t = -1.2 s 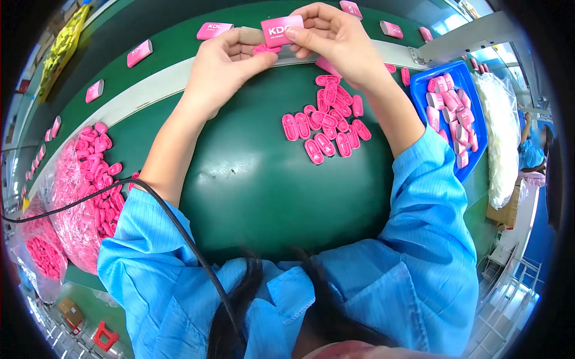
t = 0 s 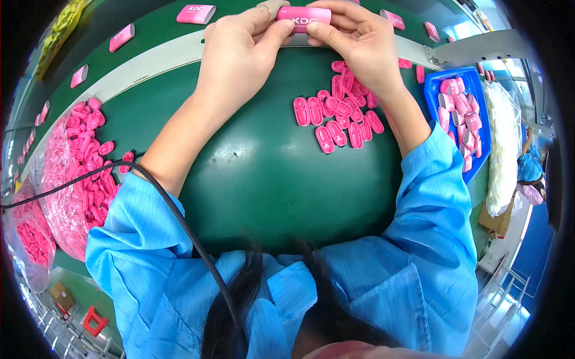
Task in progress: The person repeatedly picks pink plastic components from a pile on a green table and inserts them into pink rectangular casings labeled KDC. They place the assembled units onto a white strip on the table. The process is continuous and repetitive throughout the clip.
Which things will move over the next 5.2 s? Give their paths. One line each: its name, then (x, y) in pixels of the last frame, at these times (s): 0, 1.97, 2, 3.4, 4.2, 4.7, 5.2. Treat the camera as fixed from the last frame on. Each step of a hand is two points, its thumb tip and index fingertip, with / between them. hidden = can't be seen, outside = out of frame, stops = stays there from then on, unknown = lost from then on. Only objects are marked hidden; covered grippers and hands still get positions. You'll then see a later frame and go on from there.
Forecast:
pink KDC casing: (304, 19) (174, 12) stops
pink KDC casing: hidden (303, 11) (304, 10) outside stops
pink KDC casing: (392, 19) (392, 19) (392, 19) outside (294, 2) (292, 12) (288, 11)
pink oval plastic insert: hidden (297, 47) (297, 47) (305, 49) (263, 5) (267, 10) hidden
left hand: (285, 28)/(286, 7) (282, 21)/(279, 5) (284, 18)/(281, 4) (299, 36)/(306, 21) (267, 9)/(268, 3) (273, 16)/(268, 8) (266, 28)/(265, 4)
right hand: (313, 29)/(307, 12) (297, 19)/(295, 3) (298, 17)/(296, 1) outside (293, 7)/(292, 2) (292, 17)/(285, 6) (288, 18)/(286, 6)

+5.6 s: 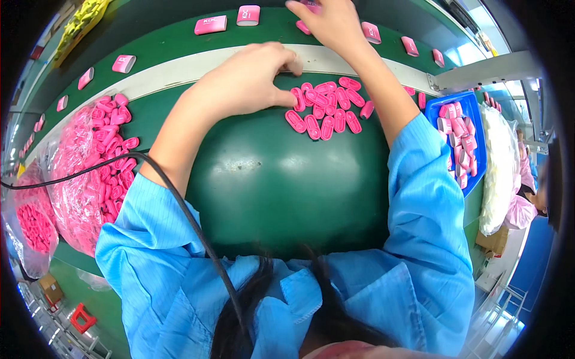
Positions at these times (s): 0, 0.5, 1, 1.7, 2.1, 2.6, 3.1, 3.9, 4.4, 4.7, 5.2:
pink KDC casing: (310, 5) (276, 7) (240, 13) stops
pink KDC casing: (248, 15) (295, 18) (332, 49) (326, 53) (326, 55) (328, 58) (287, 23) (249, 16) stops
pink KDC casing: (370, 32) (370, 32) (370, 32) (370, 32) (370, 32) (370, 32) (354, 39) (324, 53) (326, 52) (325, 52) (304, 29)
pink KDC casing: (410, 46) (410, 46) (410, 46) (410, 46) (410, 46) (410, 46) (410, 46) (410, 46) (410, 46) (410, 46) (371, 35)
pink oval plastic insert: (297, 99) (301, 83) (300, 54) (307, 45) (305, 50) hidden hidden hidden hidden hidden hidden
left hand: (287, 96)/(293, 69) (303, 76)/(294, 67) (299, 59)/(297, 39) (309, 54)/(301, 39) (306, 59)/(300, 38) (307, 59)/(297, 40) (277, 37)/(273, 5) (305, 57)/(302, 47) (303, 54)/(299, 40) (307, 55)/(304, 40) (304, 52)/(295, 32)
right hand: (292, 6)/outside (287, 18)/(294, 6) (331, 51)/(326, 42) (324, 54)/(322, 42) (324, 59)/(323, 42) (326, 61)/(324, 44) (284, 22)/(286, 18) (328, 52)/(323, 38) (326, 54)/(324, 39) (327, 57)/(327, 40) (306, 29)/(309, 24)

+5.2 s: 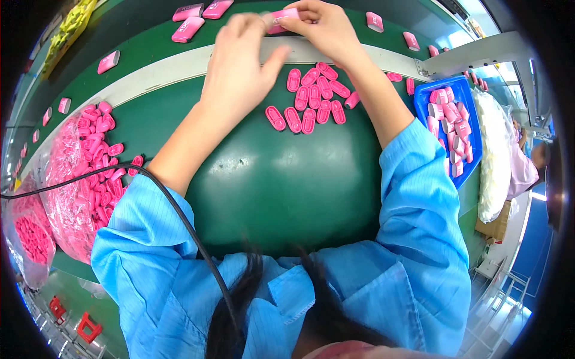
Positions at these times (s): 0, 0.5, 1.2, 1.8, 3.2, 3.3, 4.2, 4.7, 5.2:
pink KDC casing: (283, 20) (133, 56) stops
pink KDC casing: (344, 21) (324, 20) (307, 45) (306, 41) (263, 10) stops
pink KDC casing: (375, 22) (375, 22) (375, 22) (375, 22) (304, 41) (304, 44) (288, 29) (247, 23) (247, 23)
pink KDC casing: (411, 40) (411, 40) (411, 40) (411, 40) (411, 40) (411, 40) (411, 40) (372, 40) (331, 43)
pink oval plastic insert: (294, 80) (288, 61) (285, 41) hidden hidden hidden hidden hidden hidden
pink oval plastic insert: (310, 76) (310, 76) (310, 76) (310, 76) (279, 39) (281, 41) hidden hidden hidden
pink oval plastic insert: (275, 118) (275, 118) (275, 118) (275, 118) (275, 118) (275, 118) (275, 118) (282, 114) (282, 49)
left hand: (283, 44)/(272, 24) (294, 63)/(295, 47) (286, 49)/(281, 35) (285, 59)/(280, 28) (283, 44)/(280, 24) (286, 45)/(277, 23) (284, 46)/(269, 24) (279, 118)/(286, 99) (291, 62)/(291, 47)
right hand: (286, 20)/(290, 16) (324, 17)/(327, 17) (309, 50)/(306, 35) (307, 46)/(310, 28) (310, 42)/(306, 33) (309, 45)/(303, 37) (294, 31)/(291, 26) (338, 8)/(342, 2) (312, 37)/(310, 35)

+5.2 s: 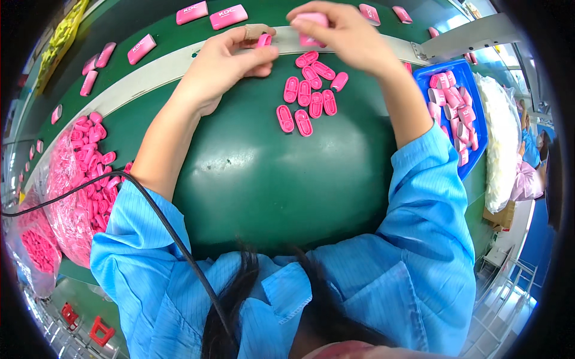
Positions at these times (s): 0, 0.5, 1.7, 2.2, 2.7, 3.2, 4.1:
pink KDC casing: (312, 29) (281, 28) (130, 43) stops
pink KDC casing: (369, 13) (369, 13) hidden (306, 20) (295, 26) (271, 15) (177, 34)
pink KDC casing: (402, 14) (402, 14) (402, 14) (402, 14) (402, 14) (402, 14) (295, 23)
pink oval plastic insert: (307, 59) (307, 59) (307, 59) (293, 37) (272, 23) hidden hidden
pink oval plastic insert: (291, 89) (291, 89) (291, 89) (291, 89) (291, 89) (291, 89) (276, 38)
left hand: (275, 53)/(275, 38) (257, 33)/(259, 24) (291, 66)/(292, 46) (287, 44)/(281, 34) (275, 29)/(270, 17) (270, 26)/outside (282, 44)/(277, 32)
right hand: (295, 25)/(295, 23) (292, 30)/(286, 21) outside (313, 21)/(307, 6) (300, 32)/(296, 15) (276, 18)/(273, 10) (309, 17)/(301, 11)

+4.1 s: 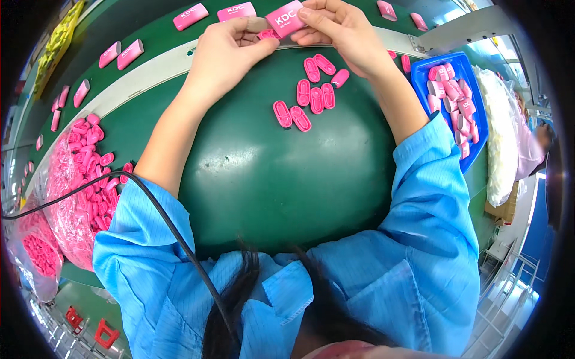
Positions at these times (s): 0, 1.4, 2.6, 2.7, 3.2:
pink KDC casing: (287, 19) (281, 16) (264, 3) stops
pink oval plastic insert: (269, 35) (262, 18) hidden hidden hidden
pink oval plastic insert: (312, 69) (312, 69) (284, 38) (282, 38) (278, 32)
left hand: (275, 41)/(271, 29) (273, 42)/(257, 2) (286, 37)/(286, 27) stops
right hand: (301, 13)/(293, 8) (289, 19)/(286, 12) (385, 67)/(379, 49) (385, 66)/(378, 45) (345, 41)/(334, 24)

